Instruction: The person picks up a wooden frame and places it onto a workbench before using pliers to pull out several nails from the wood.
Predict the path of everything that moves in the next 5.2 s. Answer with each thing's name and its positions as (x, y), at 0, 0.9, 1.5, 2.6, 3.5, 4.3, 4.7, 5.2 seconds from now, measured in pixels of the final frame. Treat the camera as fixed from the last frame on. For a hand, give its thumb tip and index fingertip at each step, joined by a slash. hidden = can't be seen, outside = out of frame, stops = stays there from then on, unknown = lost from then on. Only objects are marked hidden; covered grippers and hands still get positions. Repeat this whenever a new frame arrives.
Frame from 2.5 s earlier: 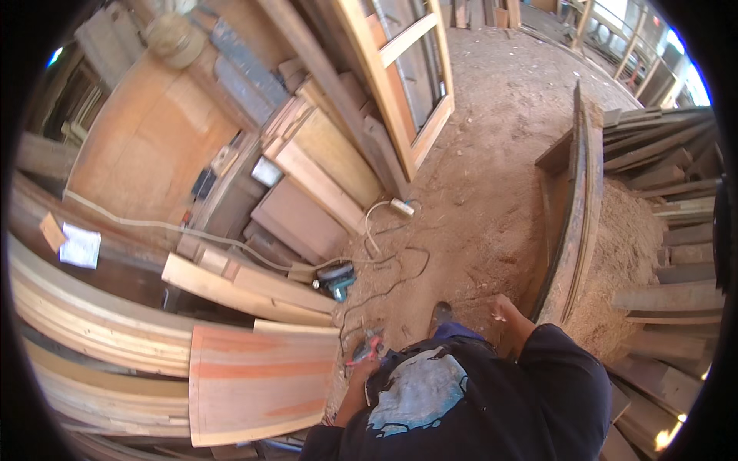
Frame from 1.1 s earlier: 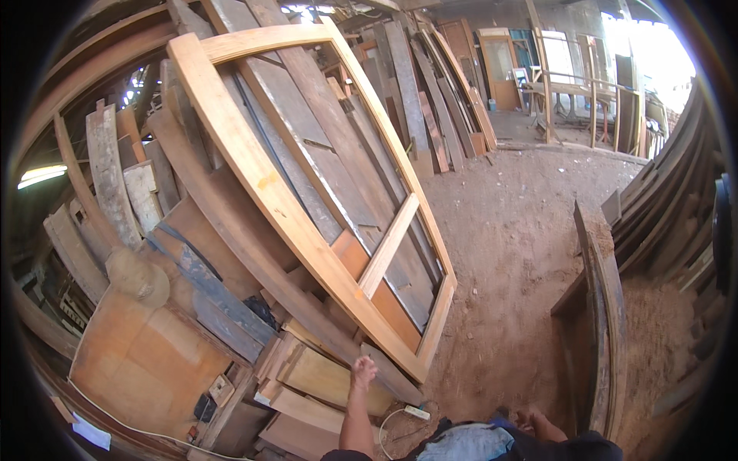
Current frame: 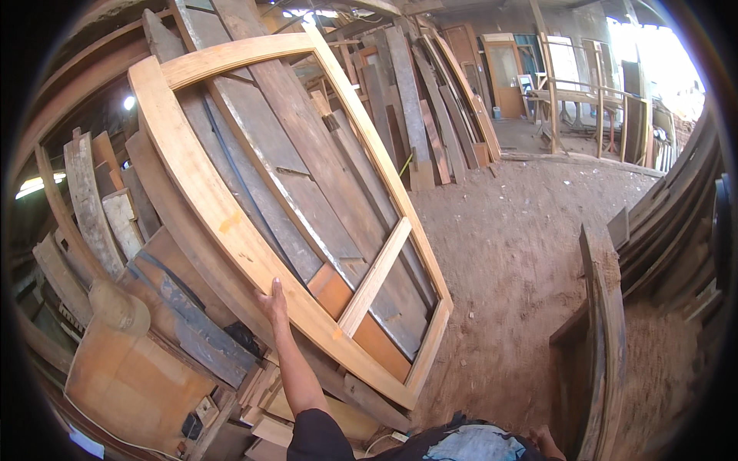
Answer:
light wooden door frame: (375, 277) (367, 294) (496, 368) (537, 321) (552, 327) (491, 300) (509, 310) (513, 346)
left hand: (275, 279)/(261, 284) (386, 358)/(378, 347) (445, 380)/(444, 351) (510, 345)/(491, 313) (513, 377)/(502, 344) (481, 271)/(491, 281) (493, 284)/(506, 292) (491, 299)/(515, 310)
right hand: (531, 433)/(529, 438) (372, 248)/(395, 186) (466, 177)/(482, 139) (524, 138)/(532, 125) (586, 196)/(591, 183) (641, 267)/(648, 256) unknown

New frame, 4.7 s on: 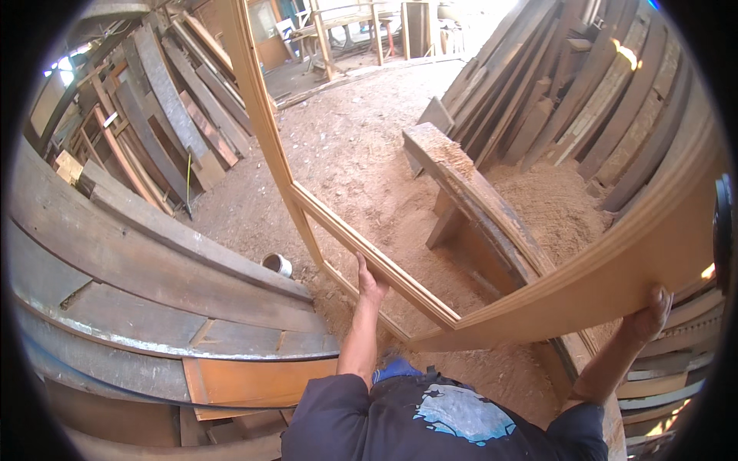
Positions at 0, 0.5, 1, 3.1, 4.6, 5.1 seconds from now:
light wooden door frame: (381, 259) (419, 294) (450, 303) (569, 332) (571, 388) (563, 406)
left hand: (355, 254)/(373, 252) (365, 271)/(396, 264) (352, 203)/(376, 193) (508, 306)/(532, 284) (526, 317)/(538, 326) (501, 285)/(507, 292)
right hand: (655, 292)/(653, 275) (670, 393)/(674, 374) unknown

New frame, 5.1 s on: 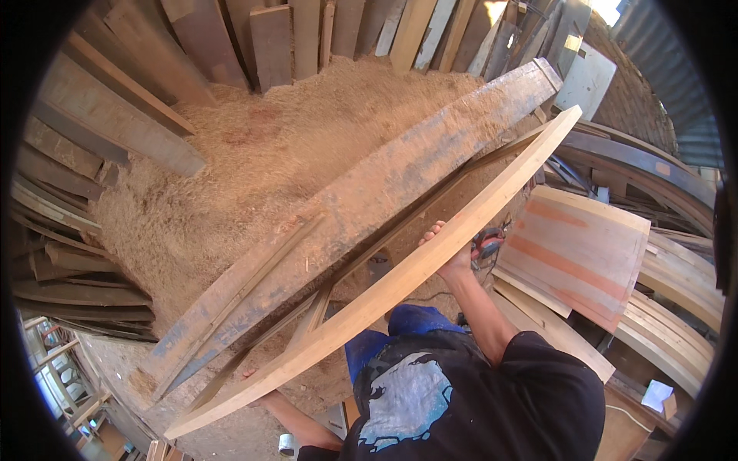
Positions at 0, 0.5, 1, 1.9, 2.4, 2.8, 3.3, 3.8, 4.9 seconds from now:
light wooden door frame: (386, 294) (395, 292) (387, 239) (369, 202) (408, 188) (482, 169) (474, 147) (481, 158) (533, 236)
left hand: (234, 390)/(238, 375) (237, 392)/(241, 381) (212, 354)/(199, 345) (311, 277)/(284, 260) (358, 256)/(332, 232) (487, 179)/(474, 153) (474, 171)/(463, 157) (489, 174)/(473, 156) (525, 256)/(520, 241)
right hand: (463, 222)/(442, 223) (466, 231)/(447, 229) (459, 206)/(419, 193) (476, 317)/(470, 322) (519, 300)/(512, 303) (506, 310)/(500, 314) (543, 248)/(537, 252) (571, 162)/(567, 167) (576, 153)/(571, 155)

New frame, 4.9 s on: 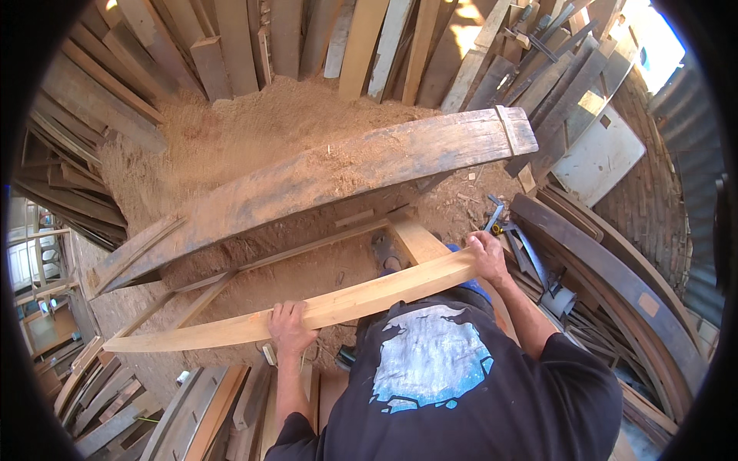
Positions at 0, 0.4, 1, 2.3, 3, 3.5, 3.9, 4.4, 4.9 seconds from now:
light wooden door frame: (317, 311) (312, 310) (287, 311) (271, 299) (267, 299) (267, 299) (267, 299) (264, 295) (268, 303)
left hand: (312, 325)/(305, 308) (309, 319)/(304, 304) (312, 317)/(305, 298) (305, 298)/(301, 286) (306, 297)/(301, 284) (306, 295)/(301, 285) (306, 296)/(301, 283) (304, 292)/(299, 280) (307, 301)/(303, 292)
right hand: (472, 240)/(470, 241) (473, 236)/(472, 236) (481, 228)/(478, 229) (477, 205)/(475, 212) (476, 205)/(472, 211) (477, 205)/(474, 212) (476, 204)/(472, 210) (474, 201)/(471, 208) (479, 211)/(474, 215)

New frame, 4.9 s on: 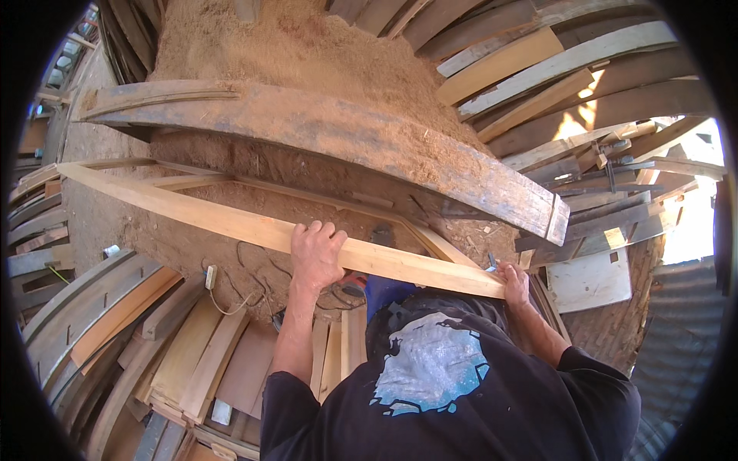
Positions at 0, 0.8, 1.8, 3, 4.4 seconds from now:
light wooden door frame: (279, 234) (278, 235) (348, 220) (367, 207) (280, 164)
left hand: (335, 257)/(339, 247) (331, 256)/(336, 243) (341, 227)/(340, 209) (337, 213)/(341, 193) (344, 191)/(343, 163)
right hand: (510, 264)/(501, 265) (507, 265)/(498, 265) (511, 239)/(503, 243) (515, 226)/(506, 230) (515, 206)/(504, 208)

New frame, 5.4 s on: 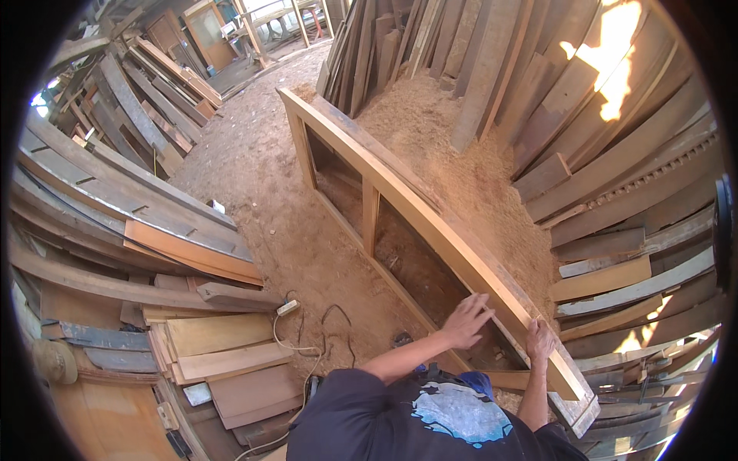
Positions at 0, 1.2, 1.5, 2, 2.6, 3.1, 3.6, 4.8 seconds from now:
light wooden door frame: (417, 213) (360, 185) (342, 214) (349, 201) (358, 202) (372, 191) (410, 213) (477, 288)
left hand: (480, 336)/(492, 308) (341, 188)/(349, 194) (324, 196)/(331, 196) (337, 184)/(344, 188) (347, 186)/(355, 190) (358, 175)/(366, 176) (360, 162)/(367, 169) (439, 193)/(434, 180)
right hand: (534, 321)/(536, 327) (438, 259)/(445, 260) (407, 257)/(404, 274) (400, 247)/(397, 267) (416, 253)/(414, 274) (431, 240)/(434, 253) (439, 216)/(444, 215) (530, 297)/(523, 292)

